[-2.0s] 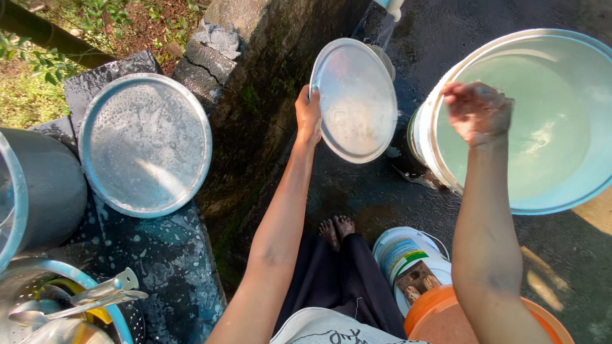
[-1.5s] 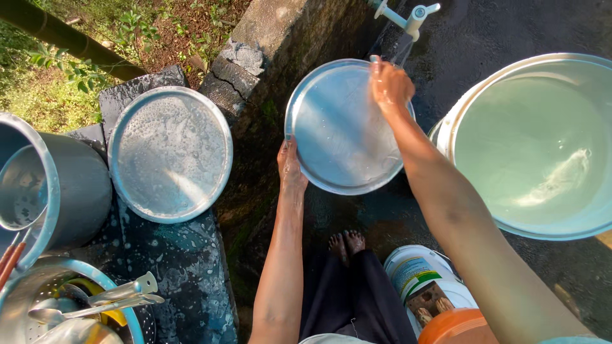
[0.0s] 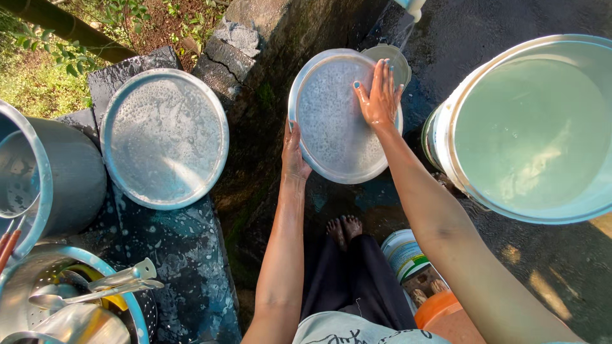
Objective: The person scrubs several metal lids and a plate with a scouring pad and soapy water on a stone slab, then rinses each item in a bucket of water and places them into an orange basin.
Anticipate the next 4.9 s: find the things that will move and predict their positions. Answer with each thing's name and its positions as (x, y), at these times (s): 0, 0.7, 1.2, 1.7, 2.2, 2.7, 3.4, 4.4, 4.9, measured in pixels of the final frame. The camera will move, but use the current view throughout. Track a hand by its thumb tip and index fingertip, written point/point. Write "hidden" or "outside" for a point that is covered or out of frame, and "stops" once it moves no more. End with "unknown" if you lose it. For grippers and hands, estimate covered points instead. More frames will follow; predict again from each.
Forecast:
round steel lid, speckled surface: (344, 117) (335, 96) (352, 128) (487, 225) outside outside (466, 302) stops
left hand: (294, 122)/(296, 110) (310, 141)/(294, 98) (296, 145)/(288, 127) (418, 232)/(415, 206) (484, 340)/(503, 315) (462, 319)/(472, 310) (446, 300)/(448, 286) (279, 133)/(265, 117) (211, 128)/(183, 113)
right hand: (358, 87)/(382, 61) (390, 80)/(418, 50) unknown

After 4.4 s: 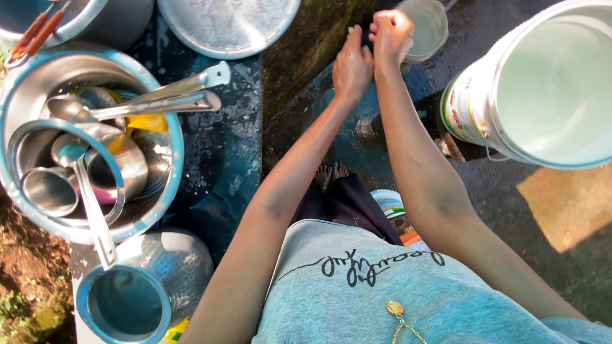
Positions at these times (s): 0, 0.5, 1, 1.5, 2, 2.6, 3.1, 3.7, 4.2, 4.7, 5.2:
round steel lid, shiny surface: (228, 11) (228, 11) (245, 1) outside (431, 46) (423, 55) (417, 63) (393, 83) (406, 86) (415, 79) (422, 94)
left hand: (365, 47)/(357, 24) (290, 17)/outside (290, 27)/outside (400, 24)/outside (392, 48)/(395, 45) (388, 51)/(391, 54) (377, 60)/(385, 58) (347, 80)/(349, 79) (384, 66)/(378, 54) (422, 64)/(420, 42) (429, 59)/(437, 41)
right hand: (383, 16)/(377, 19) outside (292, 8)/(288, 4) outside (560, 83)/(554, 81) (557, 98)/(543, 95) (378, 40)/(386, 26) (474, 41)/(459, 50) (564, 92)/(556, 93) (539, 80)/(529, 79) (523, 33)/(505, 37)

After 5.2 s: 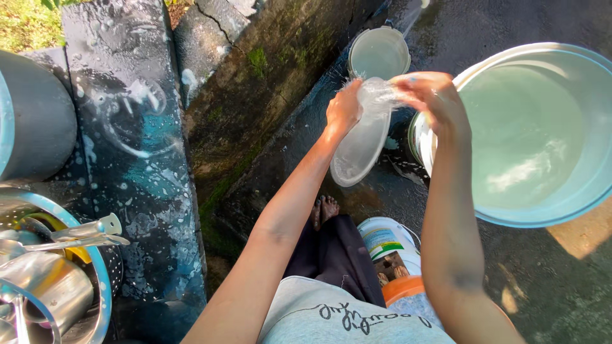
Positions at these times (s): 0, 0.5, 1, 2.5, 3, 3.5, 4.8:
round steel lid, shiny surface: (361, 133) (369, 105) (353, 79) (345, 130) (368, 116) (371, 107) (362, 98)
left hand: (353, 102)/(358, 81) (340, 91)/(337, 87) (332, 100)/(327, 85) (304, 118)/(308, 109) (342, 100)/(345, 107) (343, 98)/(348, 100) (317, 103)/(323, 95)
right hand: (432, 77)/(416, 80) (480, 99)/(469, 106) (495, 125)/(489, 127) (486, 140)/(486, 135) (405, 107)/(393, 112) (519, 119)/(509, 119) (487, 138)/(489, 130)

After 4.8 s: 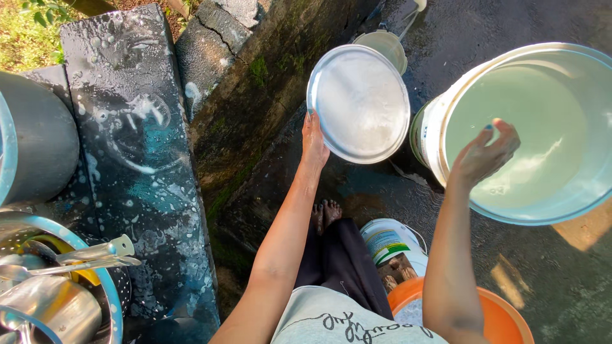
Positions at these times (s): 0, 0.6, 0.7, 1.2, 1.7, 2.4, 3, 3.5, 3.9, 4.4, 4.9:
round steel lid, shiny surface: (359, 104) (366, 104) (362, 104) (349, 98) (357, 121) (371, 115) (365, 115) (356, 101) (345, 109) (328, 94) (327, 106)
left hand: (314, 112)/(320, 103) (311, 102)/(327, 100) (308, 102)/(324, 103) (285, 97)/(304, 110) (317, 127)/(311, 102) (355, 115)/(345, 81) (356, 107)/(345, 79) (318, 104)/(317, 96) (294, 117)/(299, 106) (281, 120)/(281, 111) (273, 116)/(273, 109)
right hand: (485, 137)/(487, 129) (325, 116)/(318, 106) (326, 102)/(316, 87) (412, 54)/(401, 64) (535, 124)/(521, 124) (506, 116)/(494, 128) (442, 99)/(439, 95) (402, 116)/(385, 120) (319, 72)/(338, 45) (373, 76)/(374, 71) (380, 105)/(379, 95)

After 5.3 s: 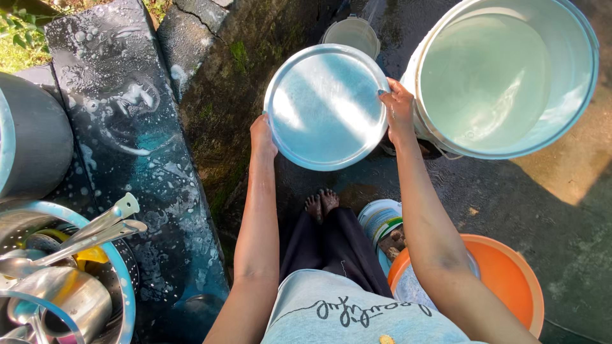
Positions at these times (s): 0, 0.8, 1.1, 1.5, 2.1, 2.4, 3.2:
round steel lid, shiny surface: (327, 107) (431, 188) (499, 260) (487, 331) (461, 333) (461, 323) (438, 301)
left hand: (265, 113)/(275, 111) (355, 160)/(364, 166) (417, 203)/(421, 211) (447, 279)/(456, 255) (441, 305)/(443, 277) (436, 304)/(439, 281) (444, 240)/(442, 224)
right hand: (379, 93)/(379, 77) (491, 214)/(506, 193) (554, 314)/(577, 298) outside outside outside (495, 292)/(494, 292)

